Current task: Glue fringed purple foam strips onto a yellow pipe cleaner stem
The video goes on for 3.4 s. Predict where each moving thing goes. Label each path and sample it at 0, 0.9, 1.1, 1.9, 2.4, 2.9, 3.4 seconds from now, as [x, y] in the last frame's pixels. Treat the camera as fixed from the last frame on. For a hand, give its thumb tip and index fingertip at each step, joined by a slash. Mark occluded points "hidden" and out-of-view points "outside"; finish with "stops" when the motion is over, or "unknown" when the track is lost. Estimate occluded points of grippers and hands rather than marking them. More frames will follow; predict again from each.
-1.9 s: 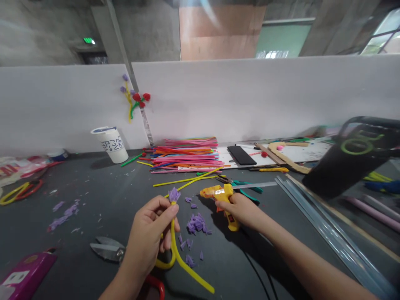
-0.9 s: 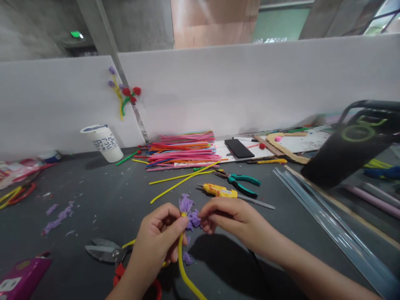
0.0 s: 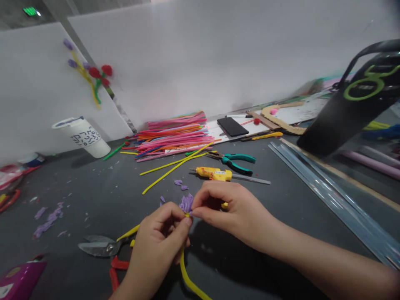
left hand: [193, 216]/[186, 230] [194, 218]/[184, 231] [195, 219]/[185, 232] [191, 226]/[193, 239] [192, 223]/[189, 235] [189, 226]/[190, 240] [189, 226]/[192, 238]
right hand: [194, 210]/[196, 215] [199, 212]/[194, 208] [197, 213]/[195, 214] [199, 215]/[200, 226] [201, 216]/[196, 222] [199, 217]/[196, 220] [200, 217]/[195, 217]

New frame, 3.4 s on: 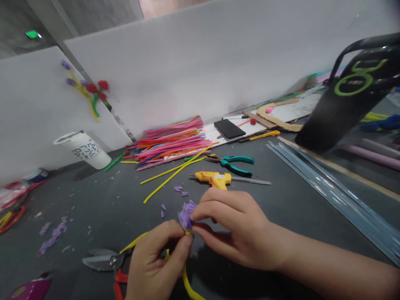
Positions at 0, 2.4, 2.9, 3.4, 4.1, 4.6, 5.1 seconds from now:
yellow hot glue gun: [217, 179] [217, 179] [217, 179] [217, 181] [211, 161] [235, 184] [225, 232]
yellow pipe cleaner stem with purple flower: [188, 232] [182, 255] [182, 253] [154, 233] [133, 208] [125, 217] [139, 219]
right hand: [197, 226]/[192, 226] [181, 266]/[196, 251] [182, 259]/[194, 246] [212, 185]/[227, 194] [205, 171]/[208, 173] [211, 203]/[206, 209] [193, 260]/[215, 260]

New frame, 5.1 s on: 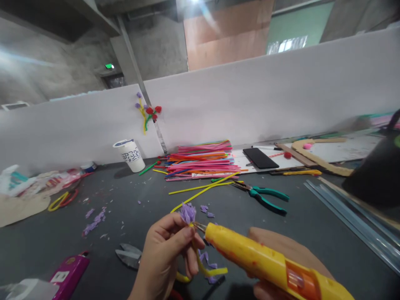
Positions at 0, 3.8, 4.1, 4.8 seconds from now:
yellow hot glue gun: [269, 262] hidden [262, 258] [244, 207]
yellow pipe cleaner stem with purple flower: [191, 226] [191, 224] [188, 223] [182, 216]
left hand: [200, 226]/[193, 235] [199, 221]/[194, 232] [192, 220]/[190, 230] [187, 213]/[187, 220]

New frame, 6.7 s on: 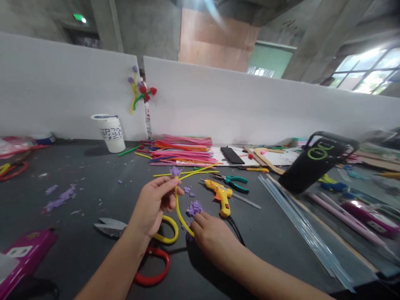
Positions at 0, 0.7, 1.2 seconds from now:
yellow pipe cleaner stem with purple flower: [176, 183] [196, 197] [207, 205]
left hand: [180, 179]/[180, 185] [201, 194]/[196, 206] [217, 203]/[204, 214]
right hand: [194, 233]/[191, 239] [219, 185]/[220, 185] [213, 198]/[214, 199]

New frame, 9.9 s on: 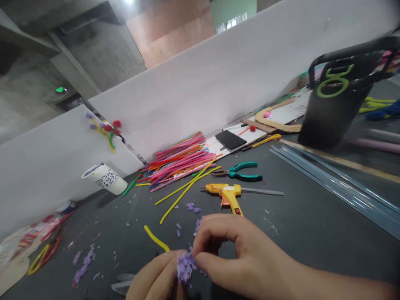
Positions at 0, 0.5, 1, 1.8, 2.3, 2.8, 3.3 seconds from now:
yellow hot glue gun: [227, 193] [227, 193] [227, 193] [227, 193] [227, 193] [220, 195] [212, 190]
yellow pipe cleaner stem with purple flower: [184, 270] [186, 270] [186, 263] [187, 254] [188, 255] [159, 265] [128, 278]
right hand: [197, 260]/[196, 271] [197, 259]/[197, 272] [199, 238]/[196, 244] [196, 239]/[190, 240] [196, 242]/[193, 240] [214, 201]/[228, 210] [211, 197]/[224, 202]

